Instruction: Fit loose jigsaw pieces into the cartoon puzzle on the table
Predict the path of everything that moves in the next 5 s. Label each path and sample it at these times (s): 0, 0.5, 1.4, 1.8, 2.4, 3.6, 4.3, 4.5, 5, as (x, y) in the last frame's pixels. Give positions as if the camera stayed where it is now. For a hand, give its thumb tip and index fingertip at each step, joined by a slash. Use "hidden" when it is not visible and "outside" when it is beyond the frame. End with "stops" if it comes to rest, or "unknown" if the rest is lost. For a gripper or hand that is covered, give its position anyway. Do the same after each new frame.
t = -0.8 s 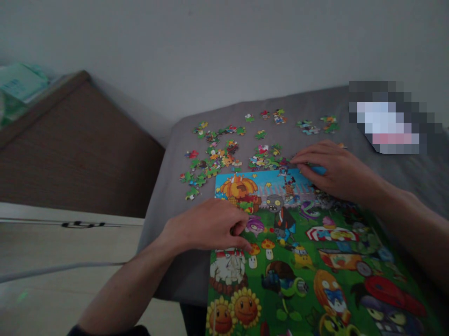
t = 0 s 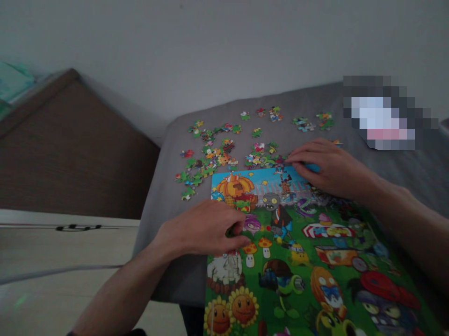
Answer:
left hand: (248, 242)/(232, 237) (249, 244)/(236, 237) (251, 250)/(229, 235) (249, 250)/(225, 233) (237, 250)/(225, 230) (240, 259)/(223, 237) (239, 258)/(222, 238) (241, 257)/(221, 237) (238, 257)/(218, 237)

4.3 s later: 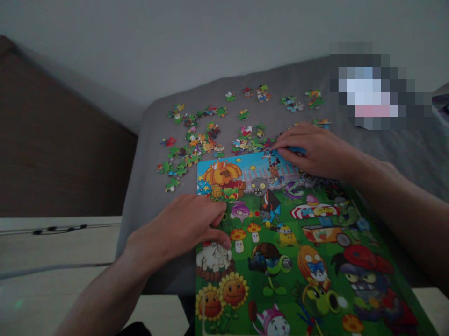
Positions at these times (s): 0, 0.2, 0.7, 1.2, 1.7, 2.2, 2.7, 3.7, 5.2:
left hand: (229, 246)/(210, 228) (230, 244)/(208, 227) (227, 245)/(205, 227) (229, 247)/(208, 229) (216, 191)/(191, 194) (216, 245)/(205, 246) (208, 335)/(203, 325) (209, 178)/(191, 171) (241, 197)/(252, 173)

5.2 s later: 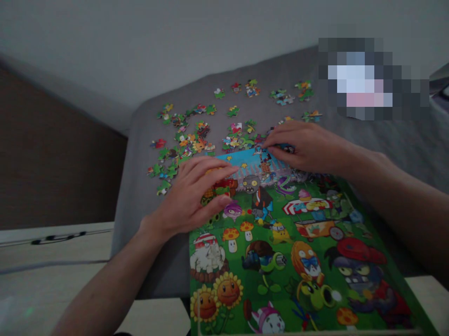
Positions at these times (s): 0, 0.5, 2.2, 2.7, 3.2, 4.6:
left hand: (229, 198)/(241, 172) (241, 214)/(242, 166) unknown

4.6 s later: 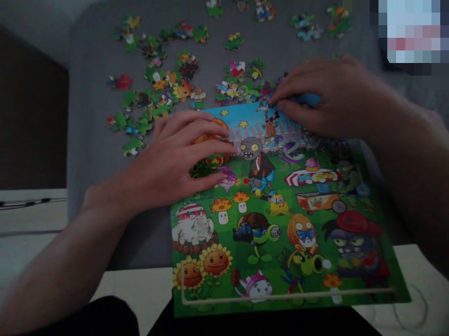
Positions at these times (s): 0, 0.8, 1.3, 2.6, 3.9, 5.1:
left hand: (224, 170)/(236, 155) (242, 213)/(243, 204) unknown
right hand: (279, 109)/(267, 110) (277, 101)/(265, 108) (280, 95)/(263, 107) (315, 66)/(299, 59) (280, 78)/(272, 64) (279, 90)/(271, 73)

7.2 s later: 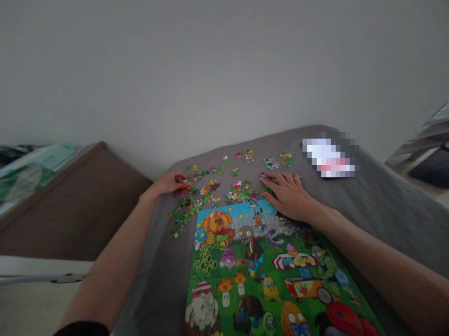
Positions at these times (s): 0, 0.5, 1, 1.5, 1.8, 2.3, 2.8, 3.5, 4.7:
green jigsaw piece with white mushroom stem: (187, 180) (184, 182) (186, 185) (232, 225) (225, 287) (226, 289) (241, 282) (239, 279) (216, 277)
left hand: (189, 183)/(188, 179) (189, 184)/(188, 180) (193, 184)/(185, 186) (235, 229)/(224, 248) (223, 205)/(229, 216) (226, 213)/(232, 221) (221, 224)/(233, 219) (221, 237)/(236, 228) (216, 268)/(213, 268)
right hand: (266, 192)/(261, 180) (266, 191)/(261, 181) (267, 192)/(263, 181) (234, 229)/(235, 235) (226, 277)/(223, 276) (231, 278)/(223, 288) (242, 278)/(234, 268) (241, 283)/(237, 271) (248, 289)/(243, 296)

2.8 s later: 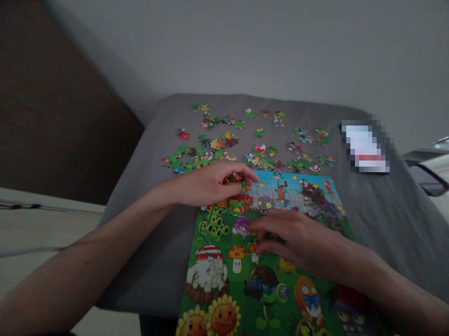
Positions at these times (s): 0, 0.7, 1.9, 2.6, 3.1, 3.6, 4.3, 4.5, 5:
green jigsaw piece with white mushroom stem: (253, 251) (254, 248) (234, 245) (239, 247) (233, 247) (236, 241) stops
left hand: (243, 187)/(257, 184) (237, 201)/(258, 196) (231, 234)/(232, 236) (239, 243)/(242, 241) (235, 243)/(244, 248) (244, 233)/(247, 237) (228, 251)/(238, 237) (229, 251)/(238, 239) (230, 248)/(234, 240)
right hand: (254, 247)/(245, 235) (254, 252)/(251, 239) (261, 259)/(252, 264) (261, 260)/(258, 265) (259, 250)/(262, 254) (254, 277)/(246, 250) (254, 275)/(259, 251) (255, 276)/(261, 251) (257, 268)/(259, 244)

